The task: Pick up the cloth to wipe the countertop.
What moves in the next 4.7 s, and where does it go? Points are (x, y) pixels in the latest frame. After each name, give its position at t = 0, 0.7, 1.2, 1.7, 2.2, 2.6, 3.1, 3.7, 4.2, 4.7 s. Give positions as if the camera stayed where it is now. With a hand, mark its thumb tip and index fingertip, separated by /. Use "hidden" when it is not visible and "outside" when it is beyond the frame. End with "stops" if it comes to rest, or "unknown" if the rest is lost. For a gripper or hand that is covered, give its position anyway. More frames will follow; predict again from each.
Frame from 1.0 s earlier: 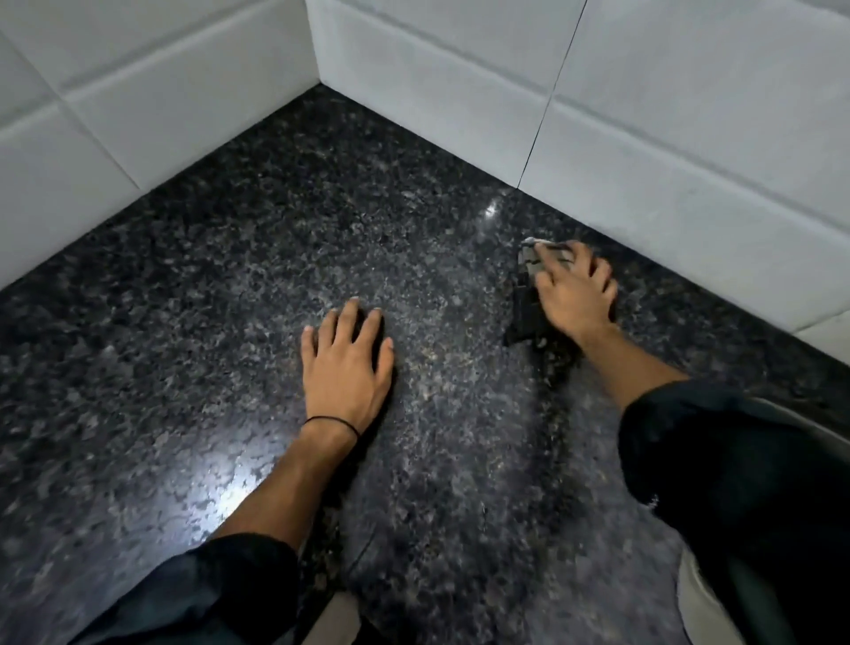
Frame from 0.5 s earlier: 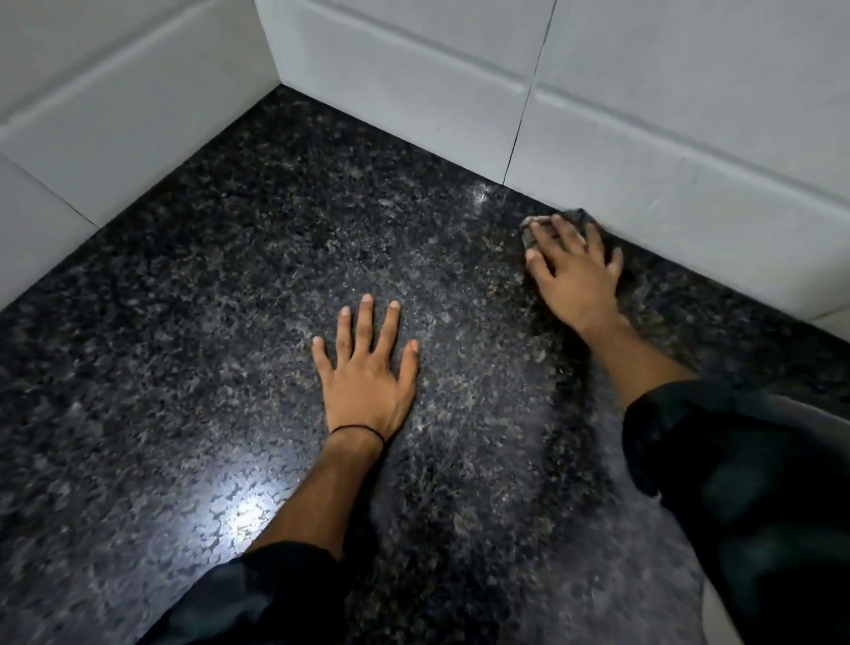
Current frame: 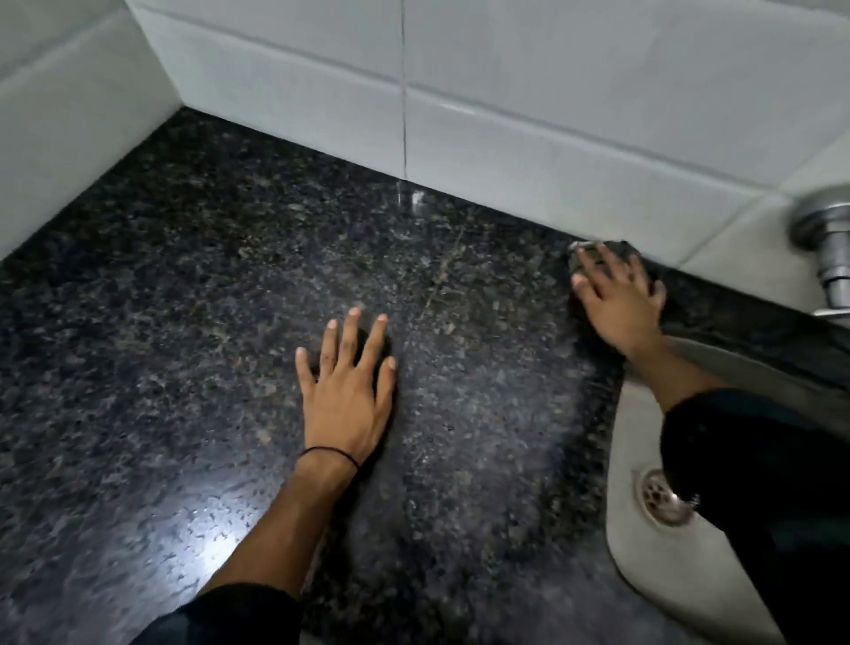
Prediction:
grey checked cloth: (602, 259) (559, 350) (502, 377) (465, 556) outside outside outside outside outside outside
left hand: (387, 359)/(376, 316) (429, 387)/(420, 346) (302, 563)/(264, 521) (294, 565)/(264, 521) (294, 584)/(263, 534) outside/(530, 619) outside/(539, 625) outside outside outside
right hand: (580, 277)/(583, 250) (529, 382)/(528, 344) (473, 411)/(466, 368) (455, 626)/(423, 568) outside outside outside outside outside outside

